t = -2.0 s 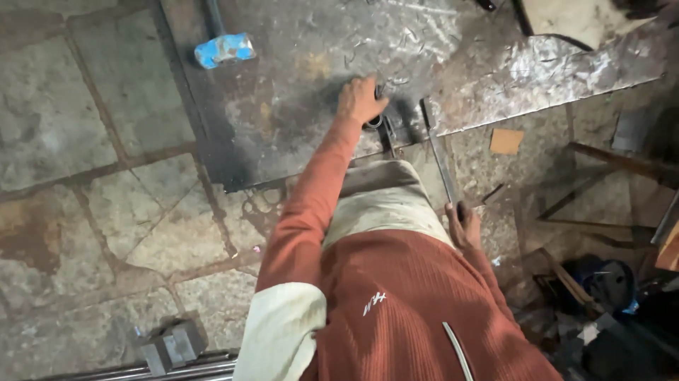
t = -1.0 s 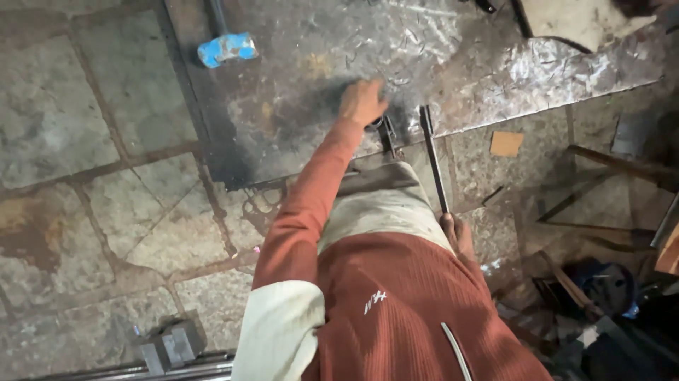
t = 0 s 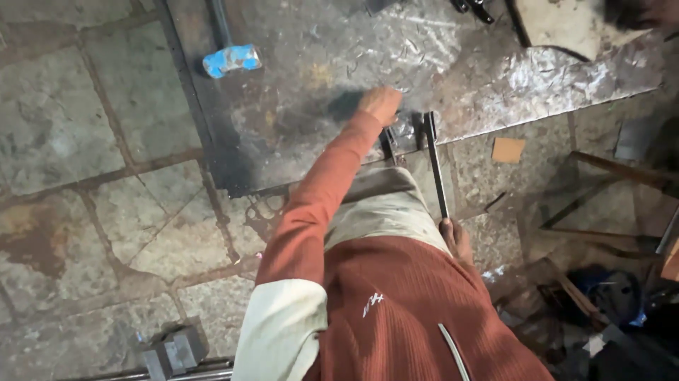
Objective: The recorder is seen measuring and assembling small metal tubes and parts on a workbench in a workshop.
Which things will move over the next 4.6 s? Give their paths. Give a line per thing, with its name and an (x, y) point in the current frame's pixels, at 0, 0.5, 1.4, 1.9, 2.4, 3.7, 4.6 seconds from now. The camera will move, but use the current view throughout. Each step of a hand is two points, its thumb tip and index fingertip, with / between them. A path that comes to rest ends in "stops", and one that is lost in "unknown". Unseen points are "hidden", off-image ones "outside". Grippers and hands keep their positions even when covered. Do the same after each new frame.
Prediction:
long flat steel bending bar: (437, 171) (450, 165) (455, 105) (444, 83) (445, 85) (460, 84) (465, 88)
left hand: (395, 114)/(393, 102) (394, 107)/(390, 104) (385, 118)/(395, 106) (381, 126)/(389, 106) (380, 125)/(387, 107) (445, 134)/(435, 90) (441, 105)/(435, 90)
right hand: (446, 219)/(441, 233) (460, 211)/(470, 210) (508, 104)/(502, 95) (492, 70)/(483, 63) (493, 75)/(483, 70) (524, 122)/(516, 55) (525, 124)/(527, 71)

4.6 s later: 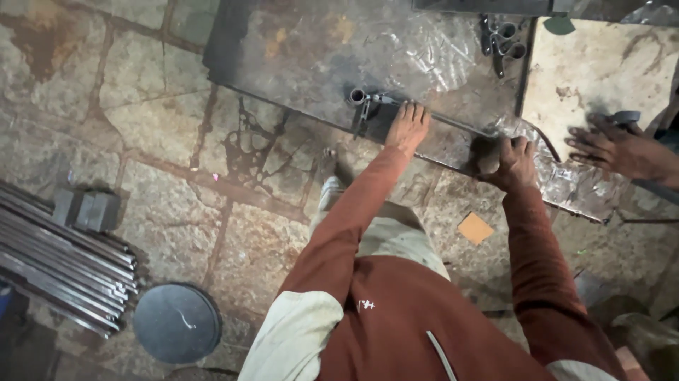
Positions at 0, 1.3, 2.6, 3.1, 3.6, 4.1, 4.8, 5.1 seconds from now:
long flat steel bending bar: (448, 121) (396, 173) (371, 158) (363, 163) (373, 195) (390, 126) (410, 172) (412, 171)
small curved metal strip: (377, 98) (369, 93) (369, 95) (367, 93) (367, 93) (367, 93) (368, 79) (369, 73)
left hand: (421, 122)/(424, 107) (386, 154)/(395, 144) (377, 189)/(377, 192) (363, 189)/(367, 187) (365, 223)/(370, 213) (343, 181)/(348, 177) (369, 90)/(369, 77) (367, 88)/(361, 72)
right hand: (477, 182)/(502, 136) (395, 210)/(417, 217) (365, 208)/(356, 222) (352, 203)/(339, 216) (372, 241)/(369, 241) (393, 172)/(389, 176) (416, 219)/(411, 229) (422, 217)/(419, 226)

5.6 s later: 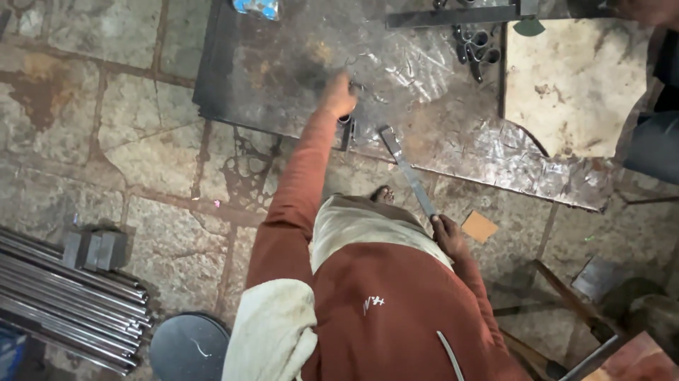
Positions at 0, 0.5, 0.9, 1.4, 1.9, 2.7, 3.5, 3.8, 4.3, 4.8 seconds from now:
long flat steel bending bar: (411, 177) (410, 177) (409, 175) (411, 174) (410, 174) (411, 175) (403, 165) (389, 143) (353, 141) (415, 151)
small curved metal strip: (355, 87) (335, 91) (352, 104) (342, 106) (343, 106) (344, 106) (345, 101) (342, 100) (342, 100) (354, 101)
left hand: (352, 94)/(347, 81) (342, 96)/(343, 91) (341, 109)/(344, 103) (344, 116)/(339, 102) (350, 121)/(342, 97) (349, 124)/(340, 96) (347, 125)/(337, 103) (323, 126)/(316, 106) (302, 123)/(300, 112) (353, 113)/(353, 112)
right hand: (434, 218)/(433, 229) (437, 215)/(437, 225) (437, 214)/(439, 225) (439, 213)/(439, 225) (438, 213)/(439, 225) (437, 215)/(437, 227) (435, 210)/(438, 214) (419, 192)/(424, 199) (398, 181)/(405, 181) (428, 201)/(430, 213)

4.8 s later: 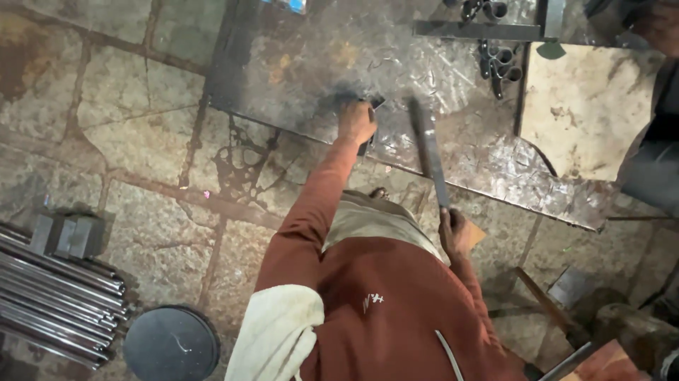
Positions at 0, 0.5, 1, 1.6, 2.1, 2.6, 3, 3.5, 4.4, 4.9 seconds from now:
long flat steel bending bar: (433, 159) (450, 172) (450, 168) (461, 166) (454, 164) (452, 165) (453, 160) (468, 134) (430, 78) (415, 78)
small dark metal pin: hidden hidden hidden (342, 93) (351, 99) (356, 100) (359, 100) (300, 171) (311, 233) (319, 239)
left hand: (372, 114)/(372, 113) (371, 118)/(371, 107) (369, 95)/(353, 97) (346, 93)/(331, 97) (360, 97)/(347, 104) (368, 97)/(355, 102) (366, 97)/(354, 102) (307, 165)/(309, 162) (315, 224)/(315, 219) (322, 232)/(322, 226)
right hand: (443, 210)/(443, 222) (457, 218)/(456, 229) (460, 217)/(458, 221) (484, 212)/(485, 203) (475, 214)/(475, 206) (474, 216)/(475, 208) (473, 205)/(476, 193) (513, 165)/(507, 156) (484, 63)/(480, 62) (464, 53)/(453, 53)

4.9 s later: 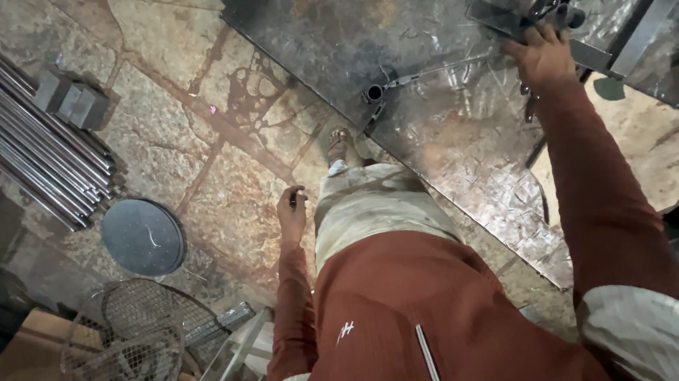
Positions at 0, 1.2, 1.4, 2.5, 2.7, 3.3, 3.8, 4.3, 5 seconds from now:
long flat steel bending bar: (454, 66) (441, 133) (444, 134) (446, 136) (447, 136) (452, 138) (460, 144) stops
small curved metal strip: (388, 76) (388, 85) (386, 88) (391, 85) (390, 85) (393, 87) (401, 86) (399, 91) (399, 91)
small dark metal pin: (294, 199) (310, 154) (278, 150) hidden hidden hidden hidden hidden hidden
left hand: (299, 193)/(302, 187) (318, 155)/(319, 138) (286, 149)/(290, 143) (381, 125)/(395, 93) (382, 124)/(395, 91) (389, 113)/(409, 99) (396, 110)/(414, 93) (384, 125)/(406, 95) (392, 117)/(405, 86)
right hand: (518, 56)/(506, 53) (481, 170)/(482, 166) (486, 171)/(486, 165) (483, 173)/(482, 161) (481, 173)/(480, 160) (486, 183)/(487, 165) (458, 216)/(512, 181) stops

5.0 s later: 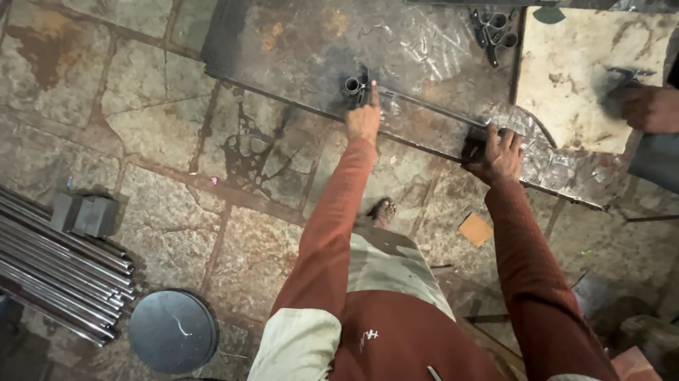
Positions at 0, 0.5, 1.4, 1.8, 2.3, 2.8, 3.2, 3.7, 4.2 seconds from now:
long flat steel bending bar: (436, 109) (437, 110) (430, 134) (409, 151) (395, 154) (396, 151) (391, 154) (362, 161) (362, 161)
left hand: (368, 111)/(370, 79) (368, 113)/(372, 79) (369, 122)/(374, 86) (365, 130)/(374, 86) (345, 138)/(376, 91) (355, 119)/(377, 91) (356, 124)/(379, 91) (353, 134)/(375, 92) (351, 133)/(373, 91)
right hand: (463, 168)/(493, 124) (465, 166)/(493, 123) (461, 177)/(475, 164) (417, 206)/(438, 194) (387, 212)/(415, 210) (415, 190)/(407, 209) (403, 197)/(401, 212) (355, 202)/(356, 198) (353, 203)/(352, 214)

